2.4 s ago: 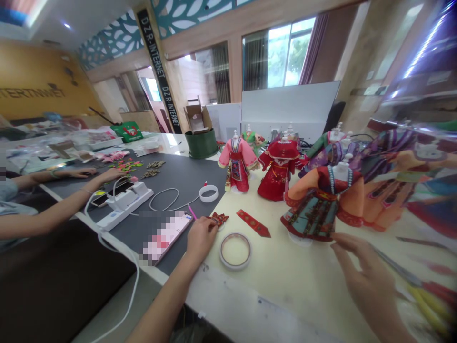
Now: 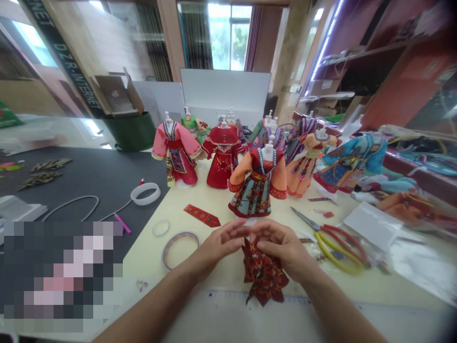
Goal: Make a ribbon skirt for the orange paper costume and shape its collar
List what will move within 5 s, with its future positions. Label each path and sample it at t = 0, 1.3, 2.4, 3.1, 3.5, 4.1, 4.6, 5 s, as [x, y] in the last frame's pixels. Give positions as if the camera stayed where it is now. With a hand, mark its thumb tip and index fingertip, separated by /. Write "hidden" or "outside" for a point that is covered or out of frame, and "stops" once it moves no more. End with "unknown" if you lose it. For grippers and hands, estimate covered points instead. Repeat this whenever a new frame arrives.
red patterned petal-shaped collar: [263, 270] [249, 262] [255, 261] [252, 264] [259, 267] [261, 268] [256, 267] [253, 264]
left hand: [243, 239]/[247, 223] [244, 247]/[246, 234] [243, 284]/[249, 277] [245, 286]/[247, 281] [248, 275]/[257, 260] [246, 284]/[260, 264] [243, 281]/[255, 262] [238, 294]/[245, 290]
right hand: [257, 244]/[254, 232] [254, 248]/[252, 237] [283, 275]/[271, 265] [271, 289]/[268, 290] [272, 296]/[264, 290] [270, 320]/[261, 302] [278, 319]/[265, 296] [275, 321]/[263, 295]

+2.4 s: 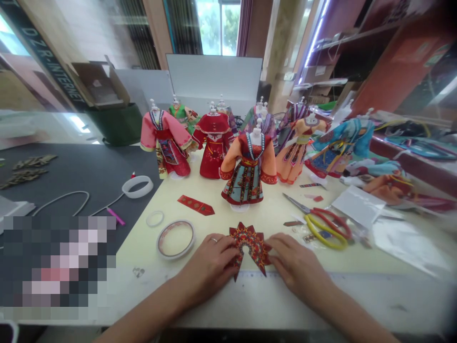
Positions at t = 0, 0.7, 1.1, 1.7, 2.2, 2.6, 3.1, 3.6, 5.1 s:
left hand: [235, 264]/[241, 257] [237, 266]/[240, 261] [240, 255]/[249, 242] [239, 264]/[253, 246] [235, 261]/[246, 244] [231, 273]/[237, 269] [231, 266]/[237, 265] [234, 265]/[239, 263] [232, 257]/[238, 255]
right hand: [273, 254]/[263, 246] [261, 266]/[259, 267] [263, 272]/[255, 268] [261, 294]/[253, 279] [267, 292]/[256, 273] [265, 293]/[254, 273] [267, 292]/[257, 272] [263, 298]/[253, 284] [242, 233]/[243, 236]

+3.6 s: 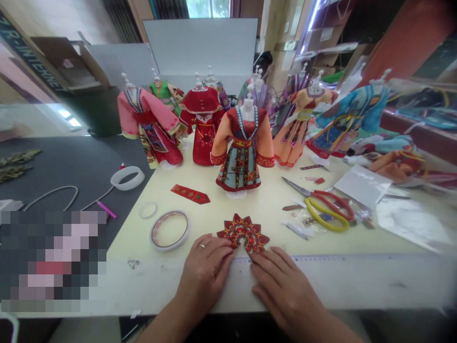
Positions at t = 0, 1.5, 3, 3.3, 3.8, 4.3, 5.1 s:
left hand: [230, 254]/[235, 251] [227, 246]/[233, 244] [224, 244]/[231, 241] [217, 249]/[229, 247] [225, 259]/[233, 252] [235, 260]/[242, 236] [227, 254]/[233, 234]
right hand: [259, 285]/[249, 272] [239, 221]/[240, 223] [254, 263]/[242, 255] [259, 262]/[247, 256] [266, 266]/[251, 260] [266, 271]/[251, 261] [271, 280]/[259, 268]

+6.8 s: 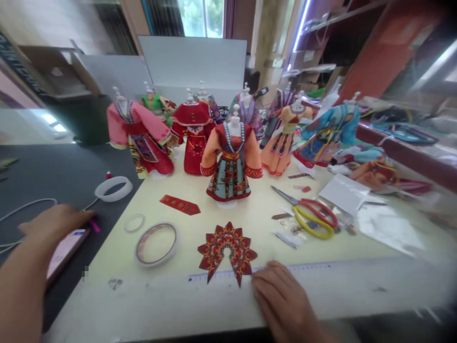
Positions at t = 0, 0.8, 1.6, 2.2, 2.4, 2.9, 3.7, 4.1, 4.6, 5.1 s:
red patterned petal-shaped collar: [227, 247] [227, 247] [227, 247] [225, 241] [220, 242] stops
pink pen-shaped craft tool: hidden hidden [292, 328] [311, 299] [311, 300] [318, 299] [316, 292] stops
right hand: [263, 290]/[251, 287] [257, 318]/[246, 313] [282, 311]/[266, 302] [298, 286]/[291, 273] [298, 287]/[292, 273] [303, 286]/[295, 271] [304, 281]/[293, 268] stops

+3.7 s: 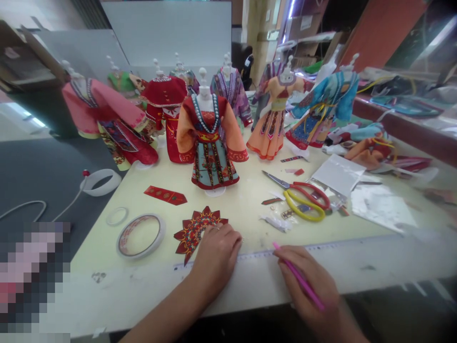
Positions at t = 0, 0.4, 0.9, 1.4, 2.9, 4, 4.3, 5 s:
pink pen-shaped craft tool: [299, 277] [298, 277] [298, 277] [298, 277] [297, 276] [296, 275] [297, 276] [271, 276]
left hand: [239, 239]/[240, 247] [238, 238]/[239, 246] [239, 238]/[239, 246] [238, 235]/[238, 243] [235, 244]/[235, 252] [239, 241]/[239, 250] [235, 241]/[237, 249] [232, 248]/[230, 256]
right hand: [289, 266]/[277, 254] [288, 266]/[276, 254] [289, 266]/[277, 255] [289, 265]/[276, 255] [287, 267]/[277, 255] [286, 266]/[276, 254] [287, 267]/[276, 255] [254, 270]/[247, 262]

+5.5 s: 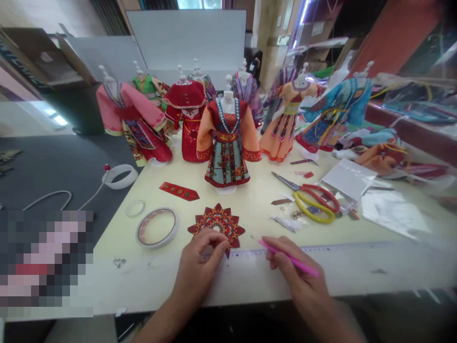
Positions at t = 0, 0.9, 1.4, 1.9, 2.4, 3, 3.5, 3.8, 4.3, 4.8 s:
pink pen-shaped craft tool: [289, 258] [258, 252] [261, 250] [263, 250] [266, 247] [252, 229] [252, 233] stops
left hand: [226, 241]/[227, 247] [221, 263]/[225, 264] [221, 264]/[226, 263] [230, 265]/[237, 242] [217, 265]/[224, 247] [231, 276]/[236, 265] [233, 276]/[236, 262] stops
right hand: [276, 251]/[264, 242] [248, 249]/[245, 257] [250, 247]/[247, 255] [251, 246]/[250, 255] [255, 245]/[254, 254] [242, 229]/[244, 239] [241, 235]/[243, 243] stops

